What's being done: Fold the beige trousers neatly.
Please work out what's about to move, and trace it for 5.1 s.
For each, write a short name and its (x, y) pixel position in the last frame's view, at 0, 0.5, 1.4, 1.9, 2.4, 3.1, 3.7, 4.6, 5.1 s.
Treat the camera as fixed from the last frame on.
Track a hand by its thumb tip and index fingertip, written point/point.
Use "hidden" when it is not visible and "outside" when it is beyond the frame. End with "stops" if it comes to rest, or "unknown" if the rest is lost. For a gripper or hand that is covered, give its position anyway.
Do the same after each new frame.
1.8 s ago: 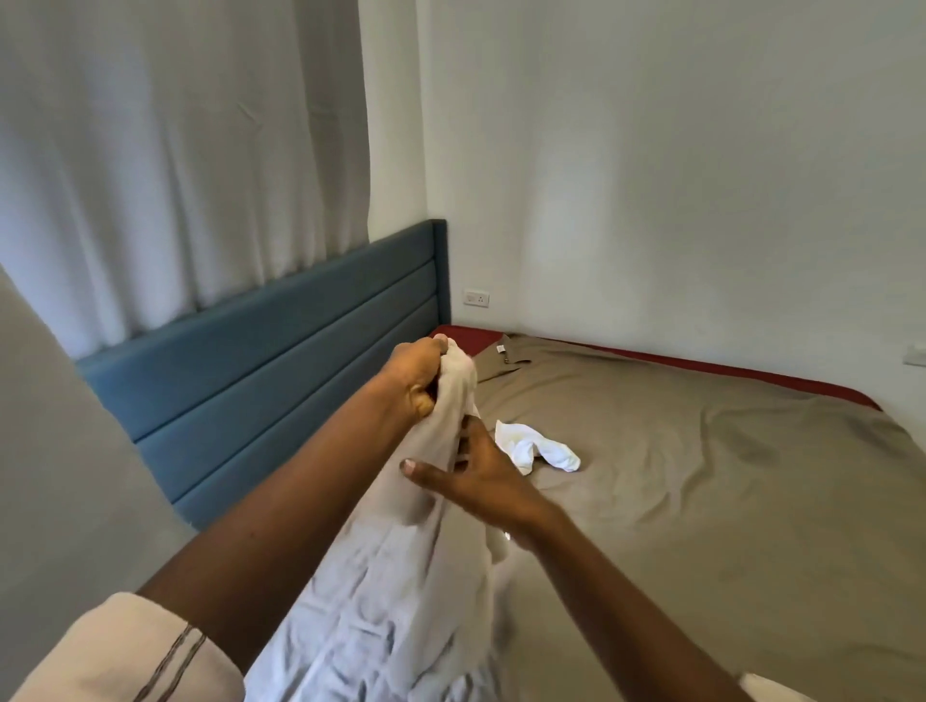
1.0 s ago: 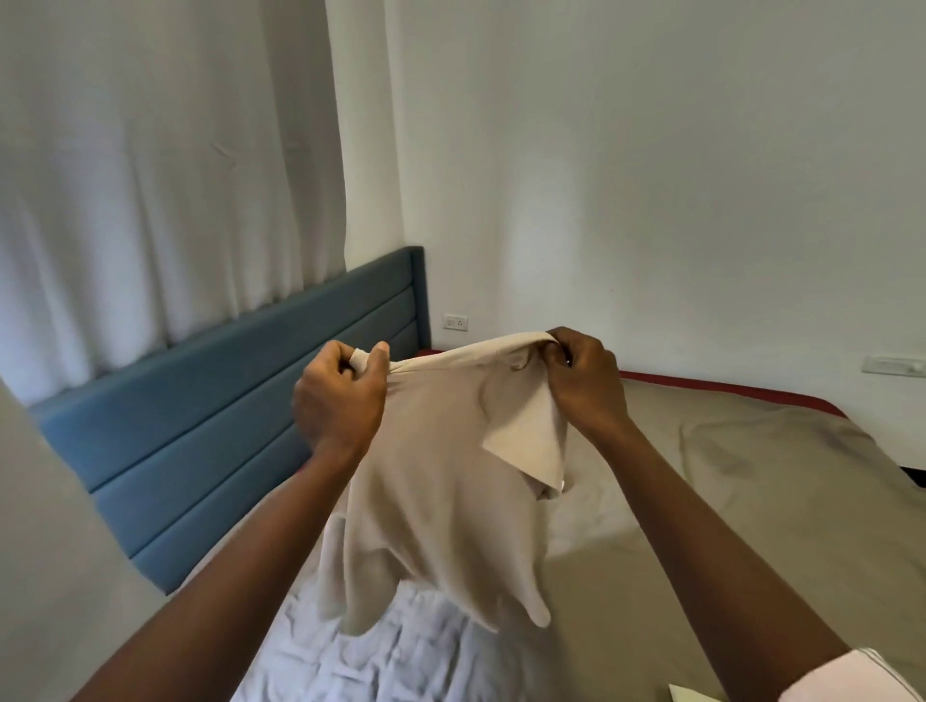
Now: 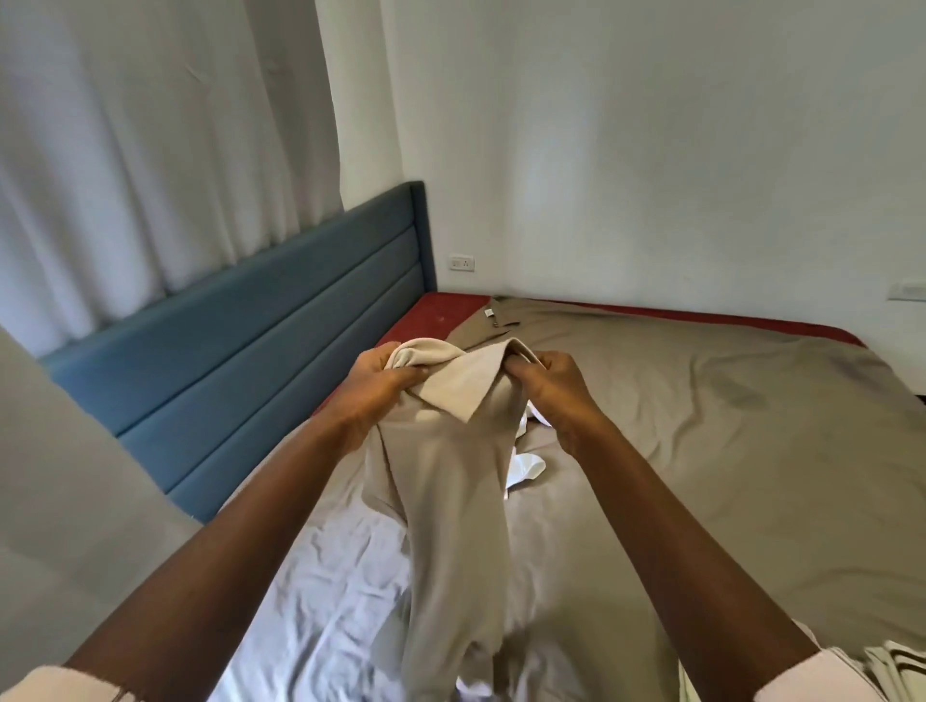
beige short-sleeved T-shirt: (451, 499) (471, 467) (416, 474) (396, 464) (298, 505) (405, 431) (423, 418) (433, 430) (440, 387)
left hand: (430, 369)/(434, 357) (487, 397)/(455, 312) (405, 291)/(409, 302) (324, 272)/(332, 287) (264, 282)/(265, 295) (252, 398)/(251, 399) (261, 344)/(257, 348) (271, 455)/(271, 451) (300, 304)/(311, 299)
right hand: (503, 355)/(514, 381) (476, 343)/(476, 362) (481, 526)/(480, 530) (478, 466)/(475, 476) (396, 481)/(398, 495) (559, 356)/(557, 350) (617, 273)/(603, 262) (652, 303)/(644, 289) (610, 313)/(611, 308)

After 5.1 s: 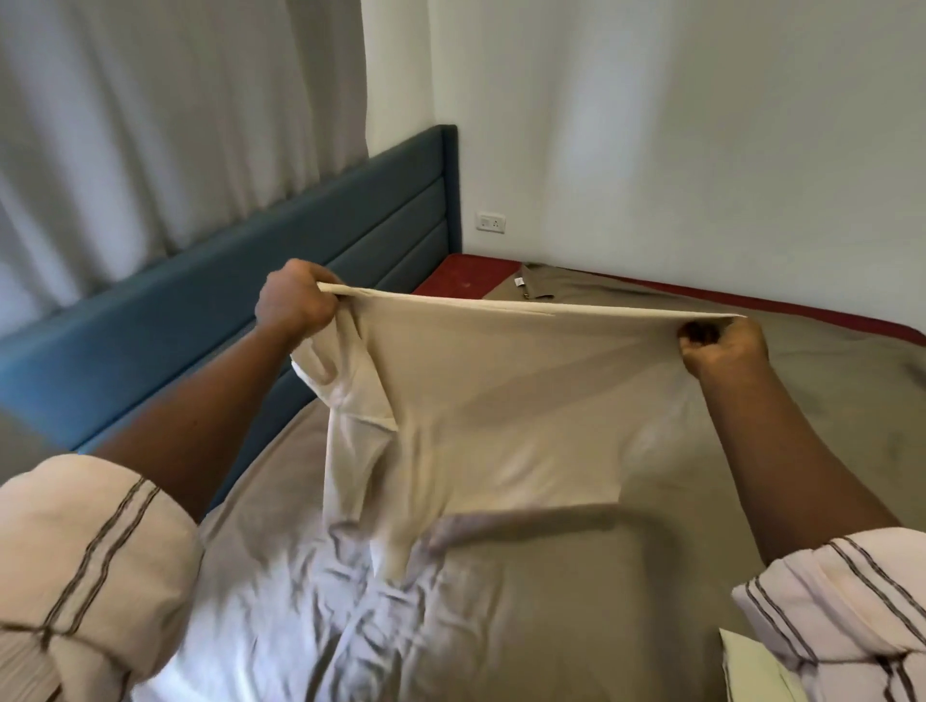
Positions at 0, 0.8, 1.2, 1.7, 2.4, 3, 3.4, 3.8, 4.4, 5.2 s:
beige short-sleeved T-shirt: (499, 405) (489, 567) (466, 606) (475, 586) (507, 620) (530, 615) (540, 633) (527, 617) (500, 582) (442, 562)
left hand: (331, 291)/(344, 284) (314, 658)/(340, 629) outside (416, 634)/(424, 610) (602, 555)/(596, 541) (631, 510)/(634, 513) (645, 530)/(648, 529) (651, 538)/(652, 541) (445, 557)/(460, 543) (391, 474)/(381, 483)
right hand: (724, 329)/(720, 319) outside outside outside outside outside outside outside (514, 624)/(516, 607) (422, 455)/(430, 442)

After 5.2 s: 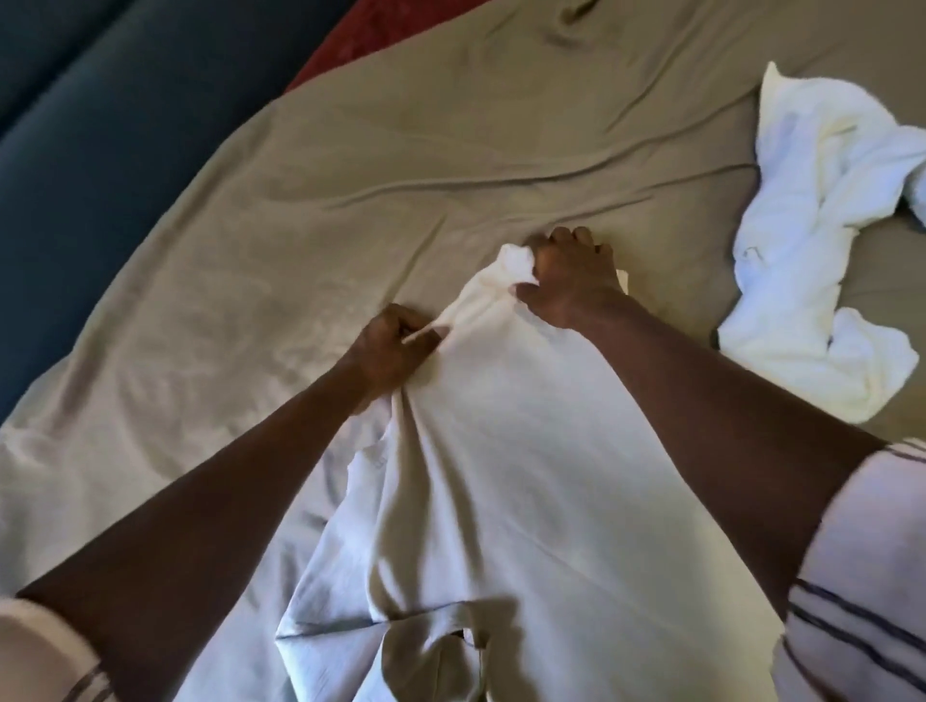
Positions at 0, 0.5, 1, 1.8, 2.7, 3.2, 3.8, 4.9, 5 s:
beige short-sleeved T-shirt: (557, 528) (577, 518) (588, 552) (692, 623) (656, 614) (681, 626) (623, 631) outside (683, 690)
left hand: (445, 322)/(421, 337) (504, 273)/(479, 252) (556, 264)/(543, 234) (401, 441)/(423, 426) (427, 351)/(414, 339) (430, 365)/(405, 310) (627, 537)/(657, 509) (624, 544)/(633, 515) (616, 520)/(627, 497)
right hand: (515, 279)/(533, 246) (587, 281)/(610, 293) (615, 289)/(626, 257) (514, 551)/(494, 533) (482, 457)/(497, 418) (414, 620)/(409, 563) outside outside (911, 678)/(918, 624)

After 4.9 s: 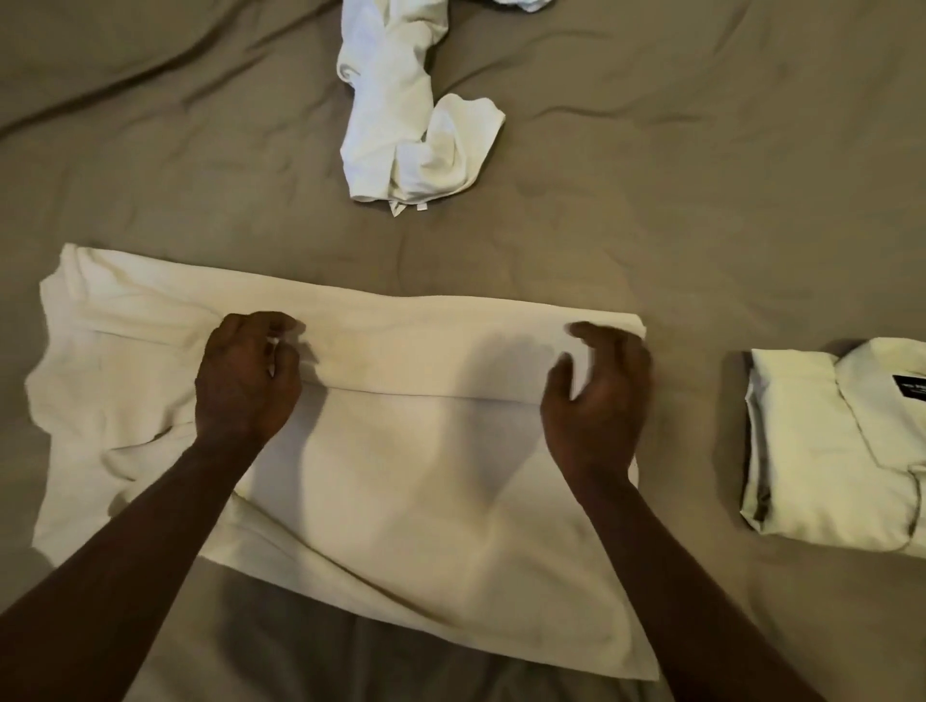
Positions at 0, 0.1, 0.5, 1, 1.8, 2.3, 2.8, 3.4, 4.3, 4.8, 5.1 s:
beige short-sleeved T-shirt: (362, 434) (365, 436) (326, 426) (351, 413) (318, 415) (307, 423) (314, 421) (281, 418) (269, 471) (259, 448) (275, 424)
left hand: (280, 346)/(289, 324) (281, 335)/(290, 314) (180, 316)/(150, 297) (106, 307)/(93, 329) (109, 365)/(57, 331) (105, 408)/(58, 372) (50, 349)/(26, 326) (25, 333)/(17, 327) (28, 494)/(9, 504) (1, 391)/outside (17, 422)/(13, 405)
right hand: (559, 358)/(572, 324) (514, 354)/(531, 318) (345, 360)/(361, 303) (262, 387)/(243, 361) (194, 433)/(186, 408) (185, 427)/(179, 412) (175, 322)/(178, 321) (141, 356)/(161, 340) (109, 595)/(97, 572) (106, 348)/(160, 359) (133, 325)/(169, 296)

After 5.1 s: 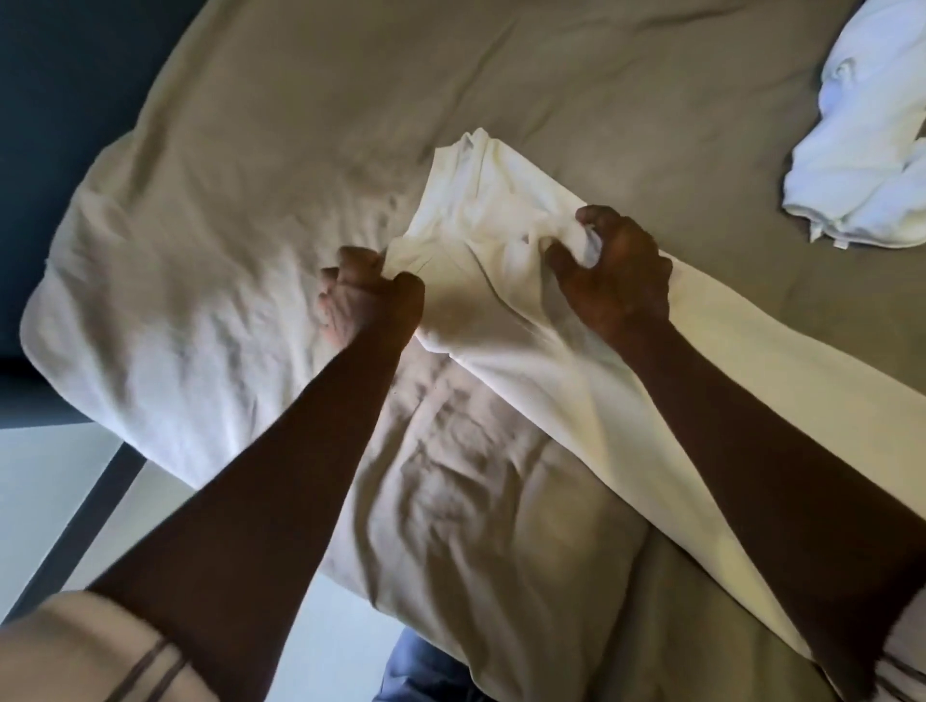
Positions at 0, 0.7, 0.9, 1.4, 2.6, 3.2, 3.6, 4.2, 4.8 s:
beige short-sleeved T-shirt: (651, 405) (648, 387) (643, 377) (681, 379) (684, 388) (722, 386) (683, 391) (667, 389) (679, 389)
left hand: (400, 281)/(383, 259) (438, 249)/(450, 208) (517, 249)/(499, 227) (511, 222)/(488, 218) (579, 199)/(597, 175) (503, 232)/(505, 229) (552, 261)/(520, 223) (390, 279)/(377, 312) (464, 294)/(445, 281)
right hand: (549, 240)/(573, 222) (593, 229)/(599, 195) (596, 268)/(623, 247) (678, 265)/(672, 255) (667, 277)/(668, 294) (599, 360)/(603, 360) (524, 345)/(544, 280) (512, 384)/(507, 377) (526, 409)/(526, 378)

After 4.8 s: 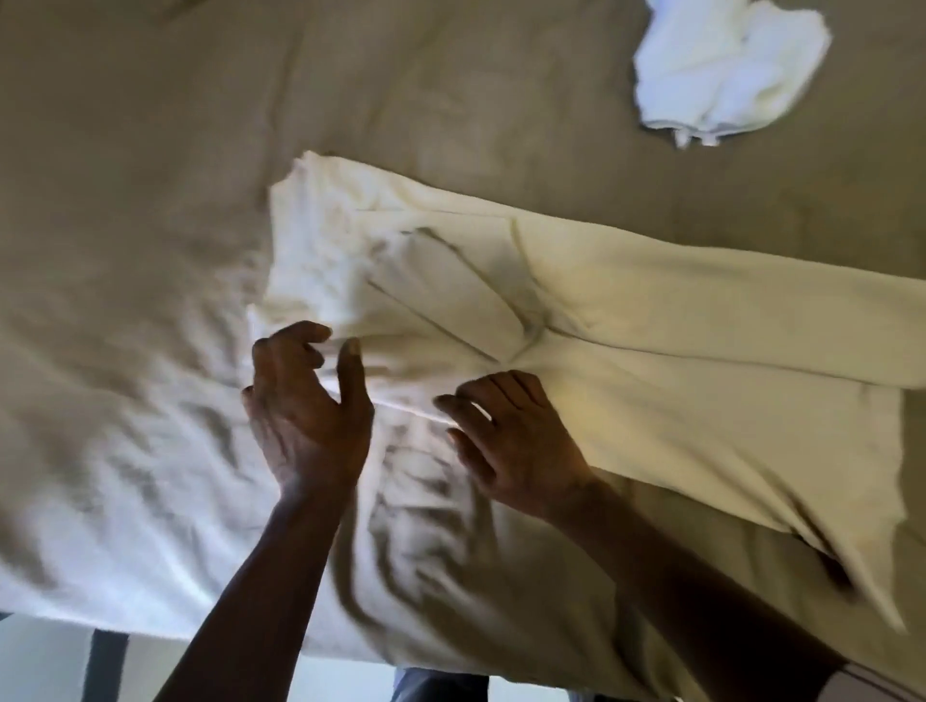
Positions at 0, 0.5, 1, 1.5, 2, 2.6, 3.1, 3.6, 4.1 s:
beige short-sleeved T-shirt: (593, 355) (596, 347) (672, 362) (690, 341) (692, 365) (662, 349) (636, 345) (622, 342) (605, 337)
left hand: (348, 344)/(323, 337) (704, 449)/(727, 412) (745, 395)/(741, 387) (682, 407)/(674, 386) (597, 348)/(595, 303) (449, 307)/(427, 259) (370, 246)/(334, 267) (291, 254)/(272, 283) (610, 340)/(591, 291)
right hand: (460, 425)/(449, 394) (836, 564)/(851, 525) outside/(909, 443) outside (918, 416)/outside (613, 436)/(618, 377) (522, 368)/(546, 296) (498, 382)/(503, 306) (642, 375)/(681, 311)

